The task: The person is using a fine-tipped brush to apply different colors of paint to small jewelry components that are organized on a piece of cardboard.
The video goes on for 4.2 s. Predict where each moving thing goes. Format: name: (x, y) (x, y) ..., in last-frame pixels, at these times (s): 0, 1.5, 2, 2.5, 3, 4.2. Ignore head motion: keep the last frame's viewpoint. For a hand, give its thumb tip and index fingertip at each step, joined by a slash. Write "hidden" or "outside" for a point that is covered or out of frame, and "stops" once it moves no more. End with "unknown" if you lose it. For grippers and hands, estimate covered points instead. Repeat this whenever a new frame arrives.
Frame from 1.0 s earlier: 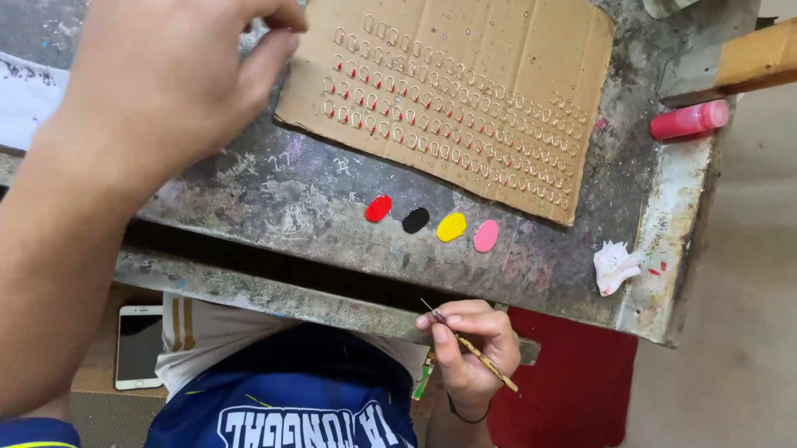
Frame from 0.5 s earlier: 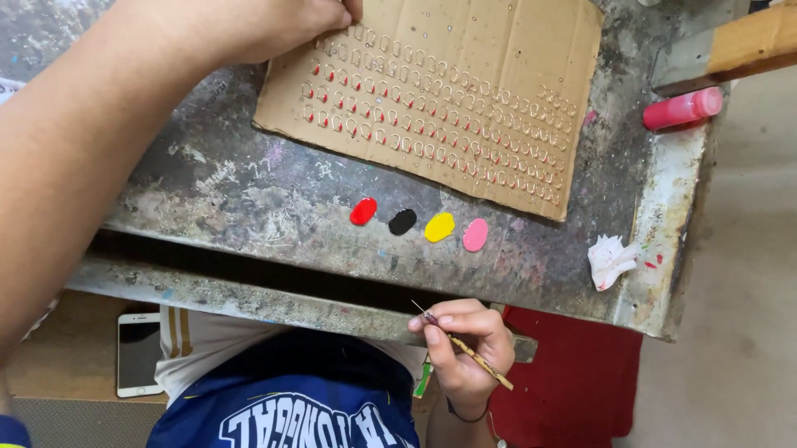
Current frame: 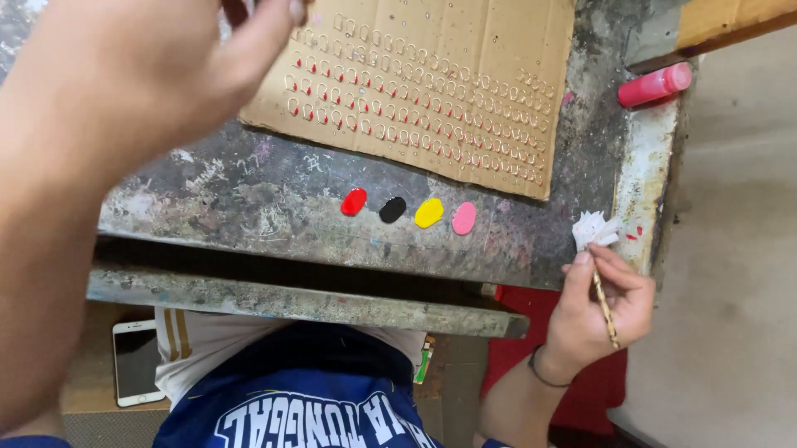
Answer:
fine-tipped brush with gold handle: (601, 296) (450, 247) (458, 249) (367, 334) (350, 325) (349, 323)
right hand: (586, 252)/(595, 263) (428, 228)/(432, 224) (435, 230)/(444, 225) (331, 322)/(341, 318) (312, 317)/(328, 314) (309, 318)/(327, 313)

